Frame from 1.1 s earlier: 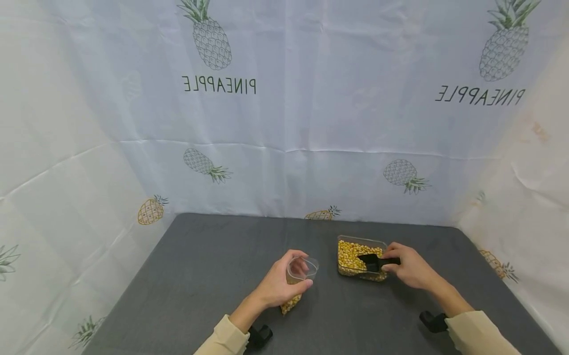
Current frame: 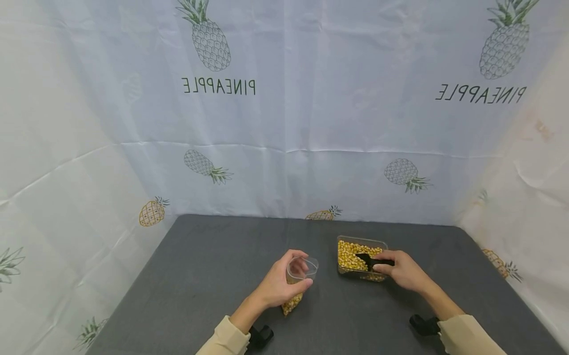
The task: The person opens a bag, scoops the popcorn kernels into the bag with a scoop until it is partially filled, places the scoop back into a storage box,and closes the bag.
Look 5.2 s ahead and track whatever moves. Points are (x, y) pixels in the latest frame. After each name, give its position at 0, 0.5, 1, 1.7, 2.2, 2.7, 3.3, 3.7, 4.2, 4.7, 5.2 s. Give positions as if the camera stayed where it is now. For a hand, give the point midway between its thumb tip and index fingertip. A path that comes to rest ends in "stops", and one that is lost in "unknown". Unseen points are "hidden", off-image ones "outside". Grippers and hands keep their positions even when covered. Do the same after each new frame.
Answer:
black plastic scoop: (371, 261) (374, 260) (376, 257) (378, 255) (378, 254) (372, 256) (367, 258) (361, 260) (352, 262) (344, 265) (340, 268)
left hand: (310, 271) (310, 271) (310, 272) (311, 273) (312, 273) (316, 274) (321, 276) stops
right hand: (375, 267) (380, 265) (386, 262) (389, 260) (388, 259) (384, 261) (377, 260) (371, 262) (363, 263) (354, 268) (349, 270)

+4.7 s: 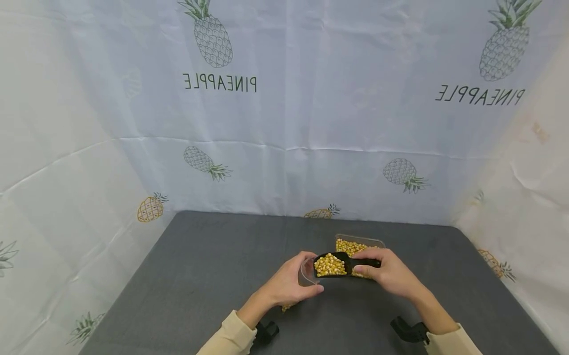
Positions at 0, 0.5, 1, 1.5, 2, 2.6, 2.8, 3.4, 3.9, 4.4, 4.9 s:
black plastic scoop: (342, 263) (339, 266) (338, 266) (337, 266) (337, 266) (337, 265) (336, 265) (331, 265) (326, 264) (322, 264) (327, 264)
right hand: (353, 266) (348, 268) (346, 268) (346, 268) (346, 267) (346, 267) (345, 267) (339, 267) (333, 267) (329, 267) (335, 268)

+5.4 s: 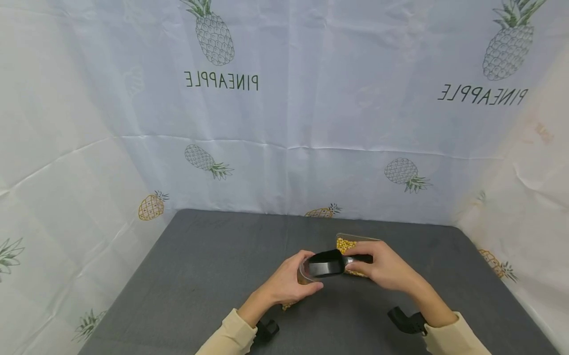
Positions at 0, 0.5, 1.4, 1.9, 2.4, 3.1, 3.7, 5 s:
black plastic scoop: (336, 262) (352, 258) (376, 253) (384, 255) (389, 253) (386, 248) (380, 248) (374, 250)
right hand: (345, 265) (365, 259) (388, 257) (396, 258) (401, 257) (396, 251) (389, 251) (381, 255)

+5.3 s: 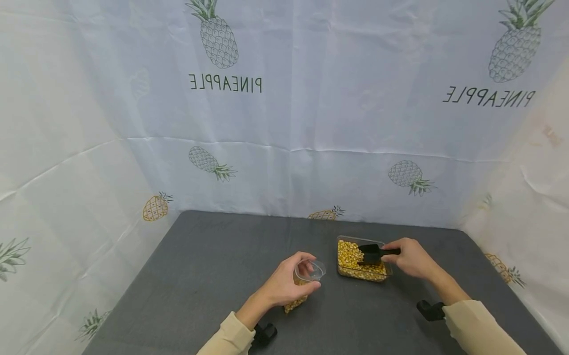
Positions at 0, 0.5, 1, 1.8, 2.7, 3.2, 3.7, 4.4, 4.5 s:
right hand: (384, 258) (375, 261) (371, 259) (376, 258) (386, 259) (387, 258) (386, 258) (379, 257) (378, 258)

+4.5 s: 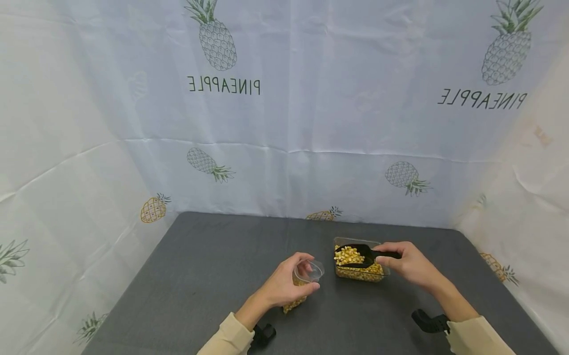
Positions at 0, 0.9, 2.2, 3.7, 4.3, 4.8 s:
black plastic scoop: (364, 255) (350, 255) (336, 260) (331, 263) (330, 263) (326, 263)
right hand: (375, 257) (362, 256) (346, 260) (341, 264) (339, 264) (336, 265)

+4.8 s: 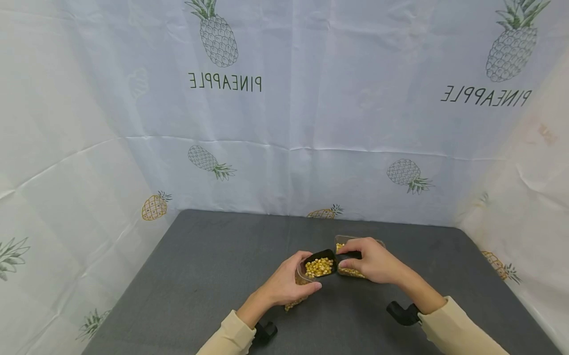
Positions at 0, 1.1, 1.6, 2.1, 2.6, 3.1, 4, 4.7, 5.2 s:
black plastic scoop: (328, 261) (323, 263) (327, 261) (337, 260) (345, 259) (353, 257) (366, 254) (375, 253) (379, 257)
right hand: (338, 263) (331, 266) (337, 265) (345, 262) (355, 260) (365, 258) (376, 258) (386, 260) (390, 264)

